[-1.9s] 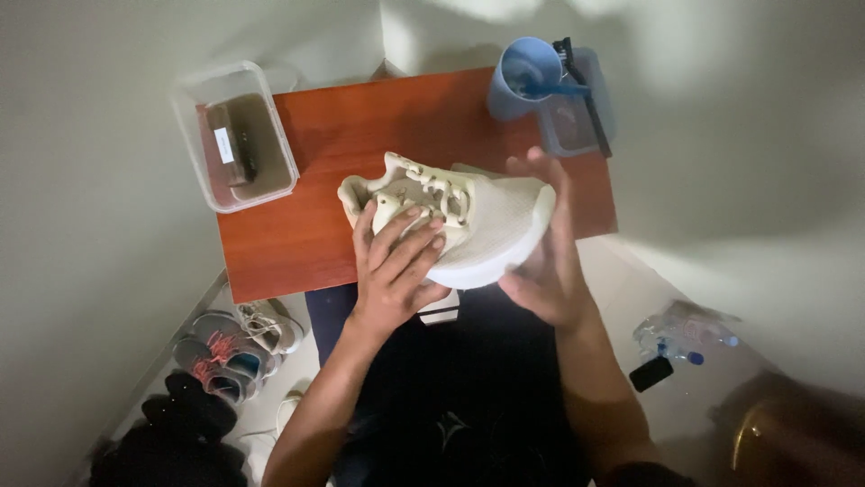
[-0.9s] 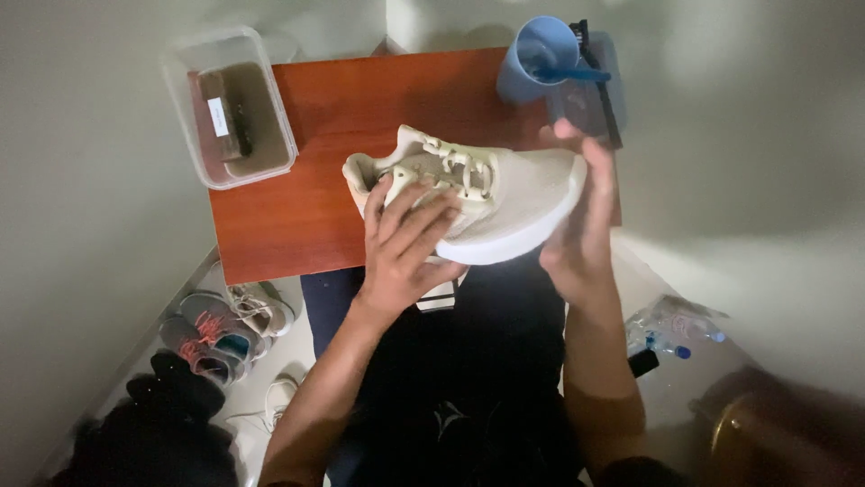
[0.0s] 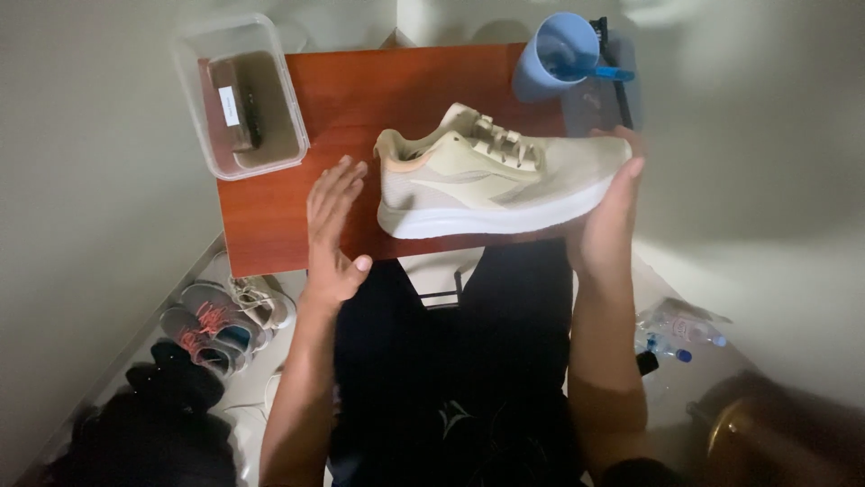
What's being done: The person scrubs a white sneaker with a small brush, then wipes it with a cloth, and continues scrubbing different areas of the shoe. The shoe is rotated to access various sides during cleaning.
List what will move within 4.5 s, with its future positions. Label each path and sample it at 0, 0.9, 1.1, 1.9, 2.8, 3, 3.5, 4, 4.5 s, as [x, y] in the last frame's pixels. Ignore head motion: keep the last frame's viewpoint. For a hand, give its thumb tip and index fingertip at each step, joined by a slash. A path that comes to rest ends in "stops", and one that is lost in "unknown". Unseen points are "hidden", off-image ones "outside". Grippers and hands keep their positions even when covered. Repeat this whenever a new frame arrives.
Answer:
white sneaker: [500, 180] [428, 213] [424, 228] [512, 127] [519, 130] [514, 134] [509, 142] [509, 144] [510, 176]
small black brush: [615, 78] [615, 78] [615, 78] [631, 66] [669, 73] [645, 66] [614, 48] [679, 26] [634, 172]
left hand: [373, 269]/[365, 181] [484, 286]/[464, 235] [473, 306]/[469, 252] [532, 185]/[528, 135] [525, 207]/[531, 150] [531, 210]/[529, 164] [537, 229]/[531, 183] [554, 223]/[550, 177] [568, 255]/[560, 191]
right hand: [642, 161]/[618, 124] [550, 336]/[537, 212] [538, 367]/[488, 234] [628, 89]/[626, 70] [675, 93]/[659, 95] [653, 69]/[638, 62] [616, 37]/[621, 59] [693, 32]/[654, 61] [642, 184]/[608, 203]

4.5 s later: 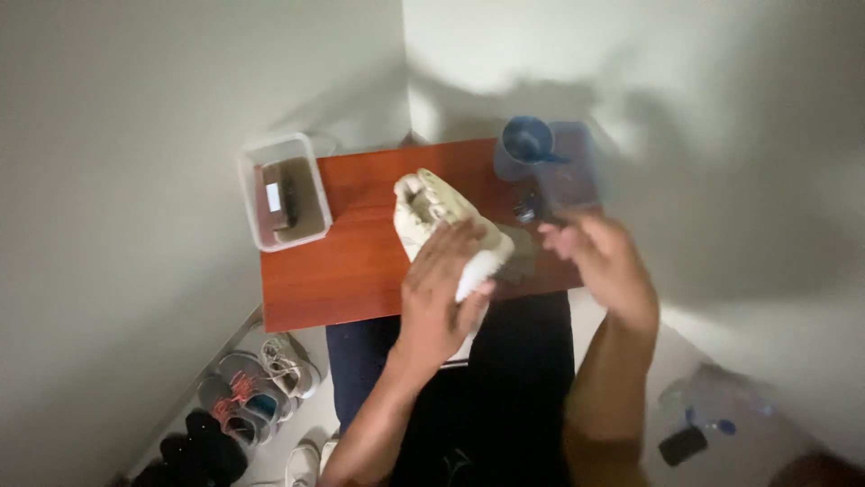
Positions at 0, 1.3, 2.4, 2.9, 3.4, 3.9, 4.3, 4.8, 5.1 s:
white sneaker: [449, 231] [428, 285] [428, 278] stops
small black brush: [561, 223] [560, 335] [540, 341] [553, 335] [550, 326] [547, 345] [532, 352] [552, 343] [555, 340]
left hand: [498, 284]/[487, 238] [493, 334]/[499, 305] [492, 335]/[497, 310] [491, 335]/[494, 307] [491, 340]/[485, 321] [492, 340]/[490, 321] [485, 338]/[490, 309] [482, 334]/[478, 304] [483, 333]/[482, 307]
right hand: [567, 232]/[553, 250] [525, 305]/[548, 316] [489, 318]/[523, 303] [508, 310]/[537, 310] [516, 304]/[540, 309] [504, 315]/[535, 331] [482, 327]/[516, 313] [503, 313]/[533, 313] [509, 311]/[540, 313]

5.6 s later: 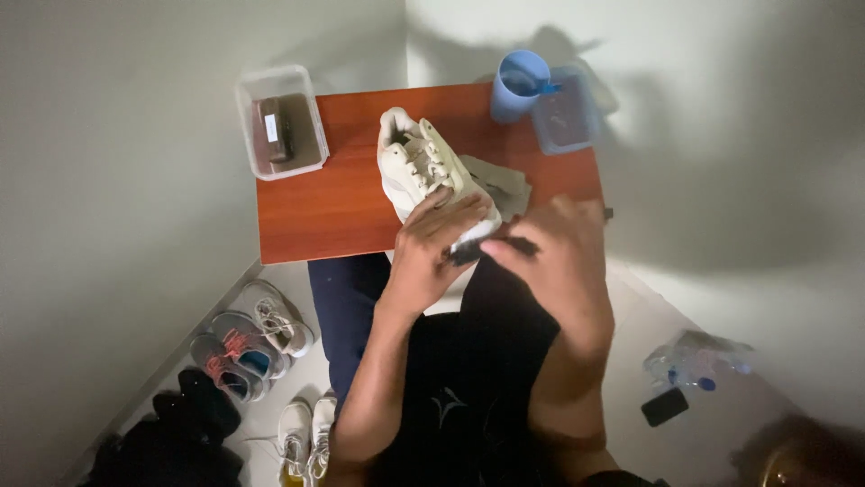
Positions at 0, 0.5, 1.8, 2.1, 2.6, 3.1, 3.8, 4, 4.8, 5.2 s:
small black brush: [527, 241] [560, 223] [534, 232] [546, 229] [528, 239] [546, 233] [536, 237] stops
left hand: [487, 246]/[490, 209] [486, 242]/[484, 214] [484, 246]/[484, 218] [488, 248]/[486, 223] [488, 251]/[489, 228] [481, 249]/[480, 222] [488, 251]/[486, 227] [485, 254]/[485, 227] [479, 249]/[476, 221] [479, 245]/[475, 219]
right hand: [491, 231]/[524, 236] [502, 219]/[531, 229] [512, 211]/[540, 220] [504, 217]/[532, 236] [490, 232]/[522, 244] [503, 229]/[534, 232] [492, 223]/[523, 235] [488, 226]/[520, 236] [486, 237]/[521, 238] [491, 229]/[522, 237]

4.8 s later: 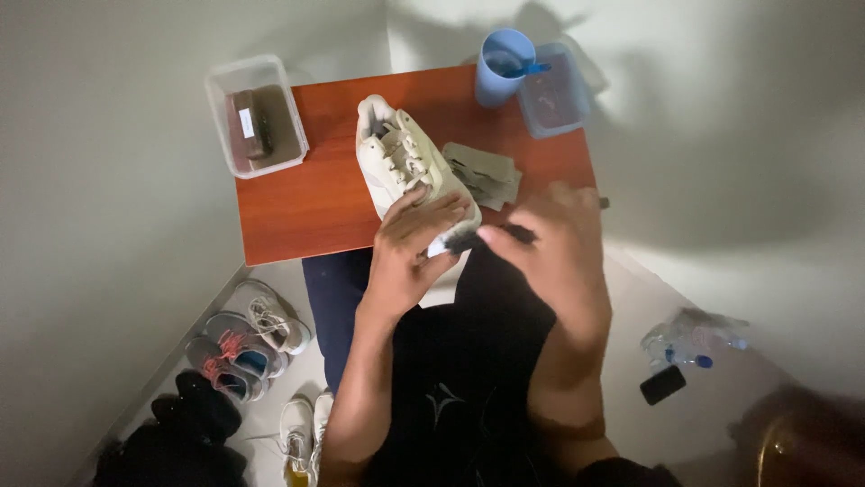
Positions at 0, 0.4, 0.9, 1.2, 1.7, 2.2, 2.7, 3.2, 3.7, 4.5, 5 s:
small black brush: [522, 229] [522, 225] [549, 218] [531, 225] [536, 224] [512, 236] [528, 228] [531, 223] [507, 233] [514, 235] [543, 232]
right hand: [476, 229]/[512, 228] [480, 221]/[513, 227] [508, 200]/[535, 223] [486, 211]/[517, 230] [493, 210]/[522, 227] [468, 223]/[499, 231] [485, 215]/[513, 231] [492, 215]/[519, 232] [464, 233]/[500, 228] [479, 227]/[512, 236] [499, 218]/[529, 227]

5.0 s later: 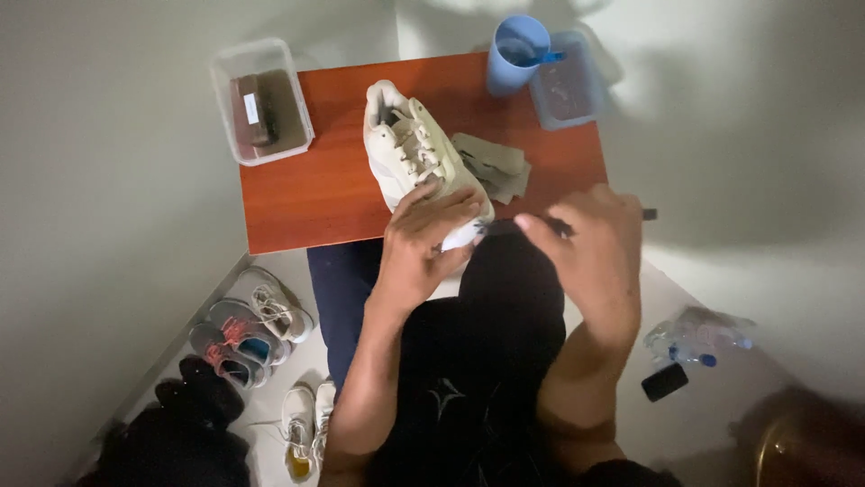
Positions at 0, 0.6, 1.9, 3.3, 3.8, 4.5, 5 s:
white sneaker: [423, 166] [422, 165] [390, 180] [397, 182] stops
small black brush: [561, 225] [533, 229] [459, 231] [461, 228] [458, 237] [463, 226] [459, 237]
left hand: [483, 235]/[481, 209] [481, 237]/[477, 210] [415, 261]/[399, 236] [430, 267]/[418, 241] stops
right hand: [516, 209]/[546, 219] [483, 224]/[513, 227] [443, 224]/[461, 236] [455, 221]/[480, 239] [448, 228]/[469, 242] [456, 215]/[479, 235] [442, 227]/[464, 245]

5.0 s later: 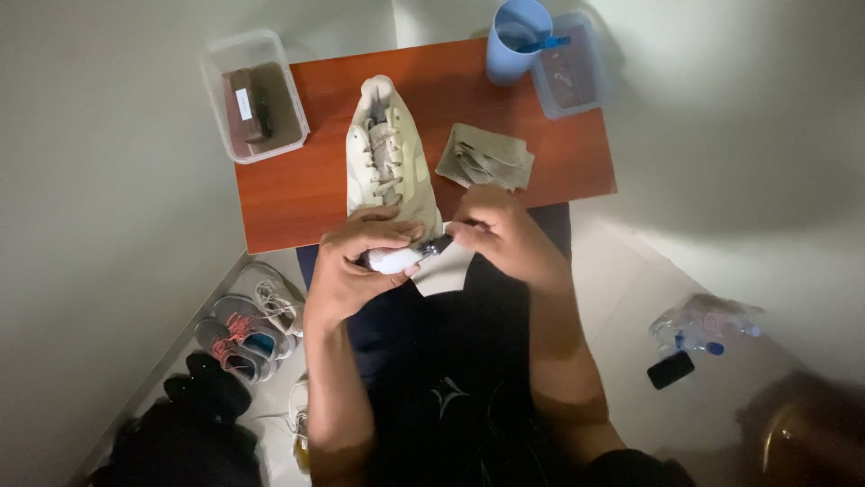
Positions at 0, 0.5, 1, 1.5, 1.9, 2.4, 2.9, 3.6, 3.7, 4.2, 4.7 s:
white sneaker: [391, 176] [393, 168] [434, 92] [463, 26] [455, 10] [412, 115] [393, 150] [405, 169] [408, 168] [404, 164] [402, 163]
small black brush: [456, 234] [464, 217] [598, 108] [588, 91] [594, 64] [538, 160] [473, 195] [476, 192] [480, 195] [466, 207] [471, 196]
left hand: [424, 266]/[410, 240] [429, 255]/[410, 233] [490, 142]/[472, 106] [538, 39]/[524, 10] [528, 38]/[514, 5] [462, 197]/[446, 170] [441, 234]/[428, 212] [449, 250]/[425, 212] [451, 250]/[429, 213] [443, 243]/[422, 215] [443, 244]/[422, 216]
right hand: [438, 223]/[461, 241] [460, 207]/[471, 225] [604, 117]/[602, 108] [591, 99]/[589, 93] [597, 85]/[594, 70] [543, 149]/[530, 160] [468, 187]/[485, 203] [463, 182]/[478, 202] [463, 182]/[477, 203] [451, 194]/[477, 215] [460, 180]/[481, 199]

